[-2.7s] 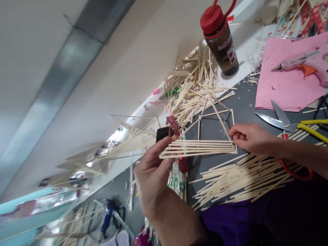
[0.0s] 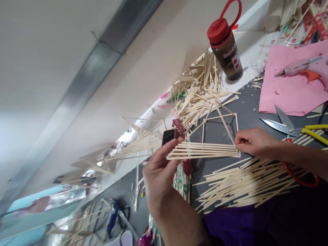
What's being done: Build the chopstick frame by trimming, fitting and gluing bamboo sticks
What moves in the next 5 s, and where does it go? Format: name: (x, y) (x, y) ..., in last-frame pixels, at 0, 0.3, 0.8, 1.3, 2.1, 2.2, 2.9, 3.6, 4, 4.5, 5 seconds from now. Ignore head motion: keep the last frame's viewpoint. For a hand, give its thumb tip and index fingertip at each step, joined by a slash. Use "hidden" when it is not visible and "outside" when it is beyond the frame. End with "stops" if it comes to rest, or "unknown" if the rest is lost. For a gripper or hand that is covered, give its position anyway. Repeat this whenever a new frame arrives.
single bamboo stick: hidden hidden hidden hidden hidden hidden (211, 217) (205, 221) (226, 211) (223, 207) (223, 208)
left hand: (182, 155)/(174, 142) (180, 155)/(172, 143) (182, 153)/(174, 142) (183, 152)/(175, 140) (184, 157)/(176, 138) (179, 168)/(162, 142) (232, 189)/(234, 188) (206, 200)/(205, 186) (233, 195)/(235, 188) (227, 192)/(232, 188) (228, 192)/(232, 189)
right hand: (239, 147)/(241, 150) (239, 147)/(241, 150) (239, 146)/(241, 150) (240, 145)/(241, 148) (240, 147)/(243, 149) (240, 149)/(242, 149) (265, 181)/(260, 177) (240, 136)/(240, 135) (237, 142)/(233, 139) (236, 144)/(236, 144) (236, 144)/(236, 145)

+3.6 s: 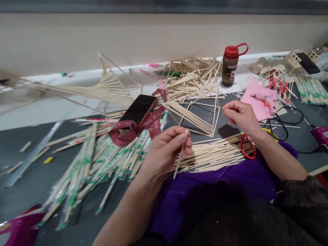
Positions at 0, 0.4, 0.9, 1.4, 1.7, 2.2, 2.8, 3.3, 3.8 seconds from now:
single bamboo stick: (180, 154) (192, 164) stops
left hand: (191, 135)/(187, 135) (204, 149)/(203, 152) (198, 149)/(200, 152) stops
right hand: (222, 113)/(221, 114) (213, 125)/(211, 123) (212, 126)/(211, 128) (212, 127)/(211, 129) (212, 127)/(211, 129) (212, 130)/(213, 129) stops

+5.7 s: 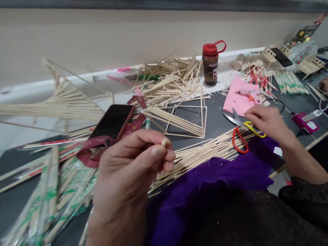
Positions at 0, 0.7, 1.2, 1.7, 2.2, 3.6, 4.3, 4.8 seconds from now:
scissors with red and yellow handles: (241, 125) (240, 125) (254, 116) (206, 118) (191, 127) (188, 131) (191, 128) (192, 126)
single bamboo stick: (162, 150) (171, 153) (173, 148) (153, 148) (143, 144) (152, 141) (160, 136) (161, 132)
left hand: (165, 144)/(163, 144) (181, 141)/(176, 142) (182, 139)/(175, 139) (161, 140)/(160, 140) (150, 137)/(149, 137) (161, 135)/(160, 140) (166, 139)/(162, 136) (158, 132)/(165, 133)
right hand: (253, 115)/(249, 117) (251, 127)/(251, 127) (257, 121)/(253, 118) (223, 162)/(200, 128) (202, 155)/(195, 129) (194, 155)/(185, 127) (197, 135)/(195, 129) (197, 135)/(193, 127)

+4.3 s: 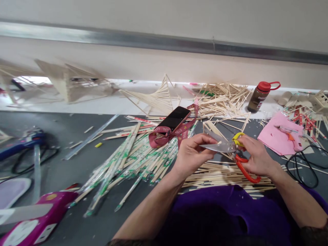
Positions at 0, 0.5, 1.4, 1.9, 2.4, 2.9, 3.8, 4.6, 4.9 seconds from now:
scissors with red and yellow handles: (233, 148) (234, 146) (240, 152) (238, 146) (235, 147) (236, 149) (243, 151) (243, 149) (245, 151)
single bamboo stick: (214, 147) (215, 144) (217, 158) (218, 145) (222, 149) (221, 150) (218, 155) (219, 153) (214, 176)
left hand: (217, 151)/(215, 147) (214, 144)/(217, 146) (226, 159)/(219, 161) (222, 145)/(219, 144) (226, 151)/(227, 153) (227, 152)/(226, 153) (227, 152)/(221, 156) (225, 149)/(224, 162) (229, 156)/(225, 171)
right hand: (236, 156)/(237, 150) (236, 156)/(236, 148) (245, 160)/(245, 154) (242, 154)/(242, 150) (233, 169)/(234, 144) (235, 162)/(239, 151) (248, 155)/(249, 153) (247, 155)/(249, 154) (250, 157)/(255, 156)

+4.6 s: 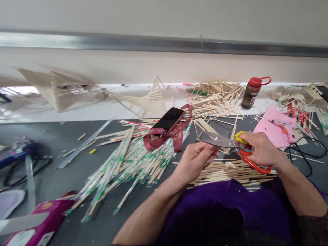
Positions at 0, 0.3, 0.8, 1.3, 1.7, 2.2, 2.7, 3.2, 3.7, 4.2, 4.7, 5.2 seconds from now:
single bamboo stick: (210, 149) (205, 171) (212, 141) (214, 147) (214, 148) (208, 169) (214, 141) (213, 146) (214, 145) (215, 143) (214, 143) (215, 151)
left hand: (215, 145)/(217, 158) (219, 151)/(217, 166) (209, 142)/(212, 146) (214, 147)/(218, 149) (218, 147)/(216, 153) (220, 156)/(219, 161) (211, 143)/(212, 146) (215, 145)/(213, 152) (219, 145)/(215, 151) (211, 144)/(213, 148) (212, 145)/(211, 152) (220, 151)/(214, 155)
right hand: (240, 149)/(243, 148) (244, 152)/(248, 150) (234, 152)/(239, 147) (226, 163)/(237, 148) (230, 164)/(240, 150) (239, 172)/(246, 152) (230, 159)/(242, 147) (232, 162)/(243, 150) (232, 160)/(243, 148) (225, 162)/(234, 145) (228, 162)/(238, 148) (237, 169)/(244, 150)

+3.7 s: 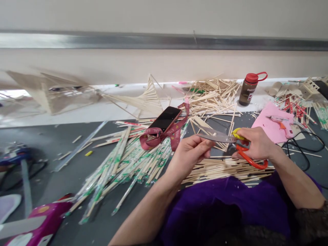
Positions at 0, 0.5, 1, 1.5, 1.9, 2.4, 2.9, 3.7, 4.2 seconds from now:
scissors with red and yellow handles: (233, 140) (228, 140) (230, 140) (233, 143) (233, 141) (233, 141) (231, 143) (238, 143) (240, 148)
single bamboo stick: (210, 142) (212, 140) (210, 140) (211, 148) (210, 145) (211, 143) (213, 147) (215, 152) (214, 156)
left hand: (216, 142)/(212, 148) (207, 142)/(209, 146) (208, 142)/(207, 150) (216, 147)/(211, 152) (215, 141)/(212, 146) (210, 143)/(212, 149) (213, 145)/(217, 145) (222, 155)/(214, 158) (221, 156)/(217, 159)
right hand: (230, 157)/(240, 145) (222, 159)/(232, 142) (226, 159)/(235, 144) (234, 165)/(241, 146) (231, 158)/(240, 143) (231, 157)/(241, 143) (228, 163)/(237, 145) (237, 166)/(245, 147) (240, 170)/(250, 151)

